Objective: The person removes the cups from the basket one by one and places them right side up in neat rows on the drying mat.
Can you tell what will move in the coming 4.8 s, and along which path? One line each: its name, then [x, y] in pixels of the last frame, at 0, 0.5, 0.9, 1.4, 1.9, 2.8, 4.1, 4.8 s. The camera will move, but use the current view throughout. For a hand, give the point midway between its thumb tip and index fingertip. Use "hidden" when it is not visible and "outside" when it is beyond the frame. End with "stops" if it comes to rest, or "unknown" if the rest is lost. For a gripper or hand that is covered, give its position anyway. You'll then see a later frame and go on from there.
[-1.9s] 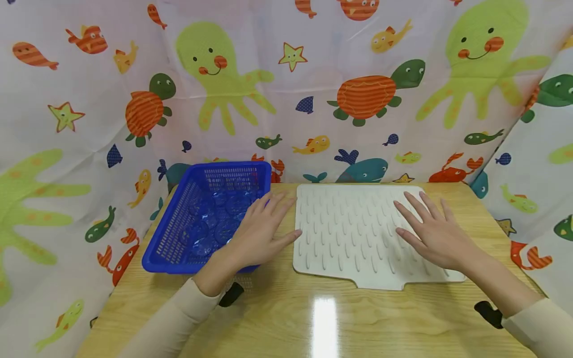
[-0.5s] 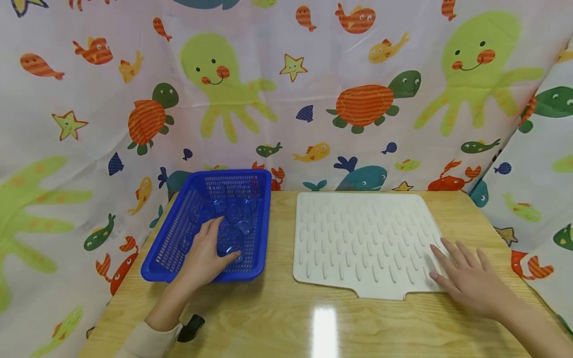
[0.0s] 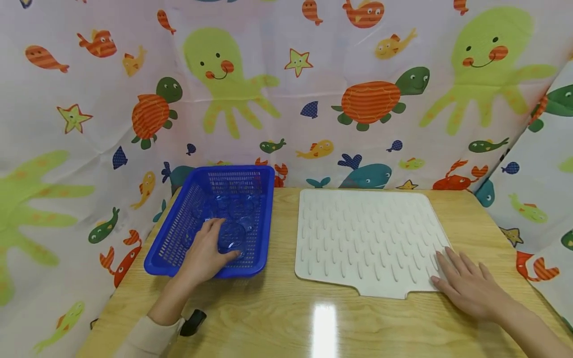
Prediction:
clear blue-tinted glass cup: [232, 238] [232, 238] [232, 238] [232, 238] [232, 238] [235, 236] [237, 226] [244, 220]
left hand: [235, 234] [234, 235] [236, 232] [238, 230] [237, 232] [239, 231] [247, 221] [255, 216]

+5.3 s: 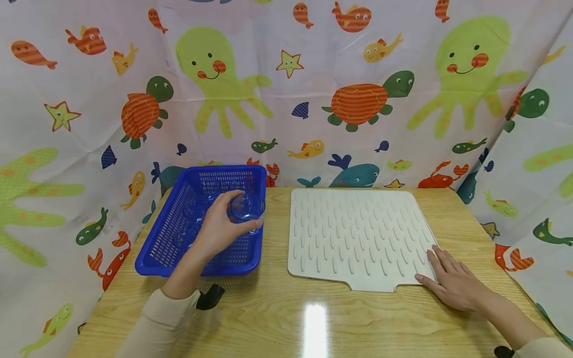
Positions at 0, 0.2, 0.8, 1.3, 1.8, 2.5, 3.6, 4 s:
clear blue-tinted glass cup: [247, 212] [254, 206] [278, 200] [293, 195] [306, 188] [315, 184] [335, 182] [341, 184]
left hand: [255, 205] [262, 200] [285, 194] [299, 189] [312, 182] [319, 179] [339, 178] [344, 180]

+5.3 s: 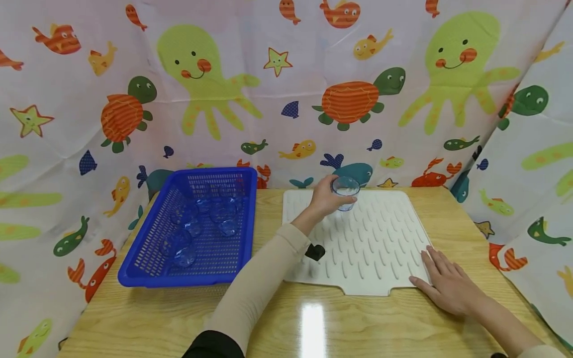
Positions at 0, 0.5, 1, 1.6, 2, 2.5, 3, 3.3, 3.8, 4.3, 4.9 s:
clear blue-tinted glass cup: [346, 192] [355, 196] [363, 195] [365, 195] [369, 194] stops
left hand: [349, 187] [358, 189] [365, 189] [367, 189] [371, 188] [373, 189] [367, 186] [367, 185] [358, 184] [353, 187] [347, 192]

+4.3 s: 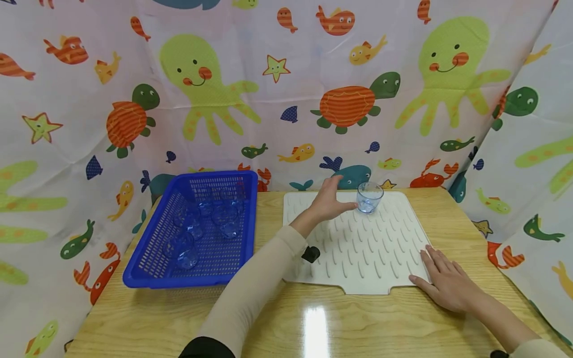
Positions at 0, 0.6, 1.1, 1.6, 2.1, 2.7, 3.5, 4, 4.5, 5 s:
left hand: [352, 188] [345, 193] [336, 209] [319, 215] [289, 215] [246, 220] [197, 226] [185, 232] [183, 236] [182, 239]

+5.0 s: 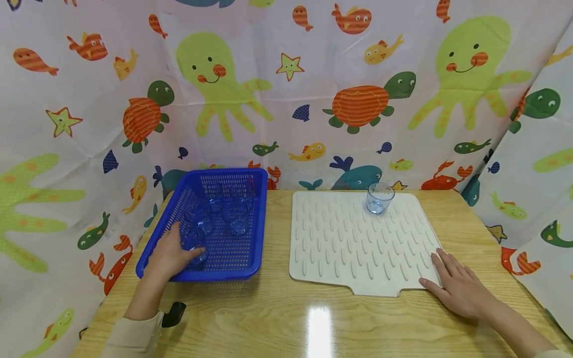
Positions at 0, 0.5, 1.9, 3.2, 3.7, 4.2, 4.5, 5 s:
clear blue-tinted glass cup: [194, 246] [195, 245] [202, 236] [233, 221] [242, 215] [258, 212] [265, 211] [281, 212]
left hand: [193, 234] [198, 238] [212, 225] [243, 214] [249, 209] [264, 205] [272, 204] [288, 206]

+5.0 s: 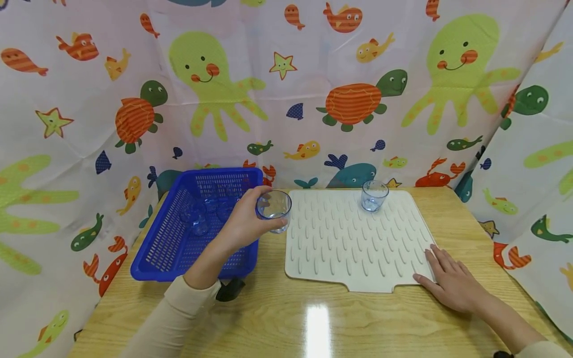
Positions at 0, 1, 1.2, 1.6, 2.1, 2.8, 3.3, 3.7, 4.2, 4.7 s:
clear blue-tinted glass cup: [274, 210] [299, 212] [303, 212] [319, 214] [341, 217] [371, 218] [383, 218] [386, 220] [390, 222] [395, 223]
left hand: [282, 204] [306, 206] [310, 206] [327, 208] [348, 210] [377, 211] [389, 213] [391, 214] [395, 216] [399, 217]

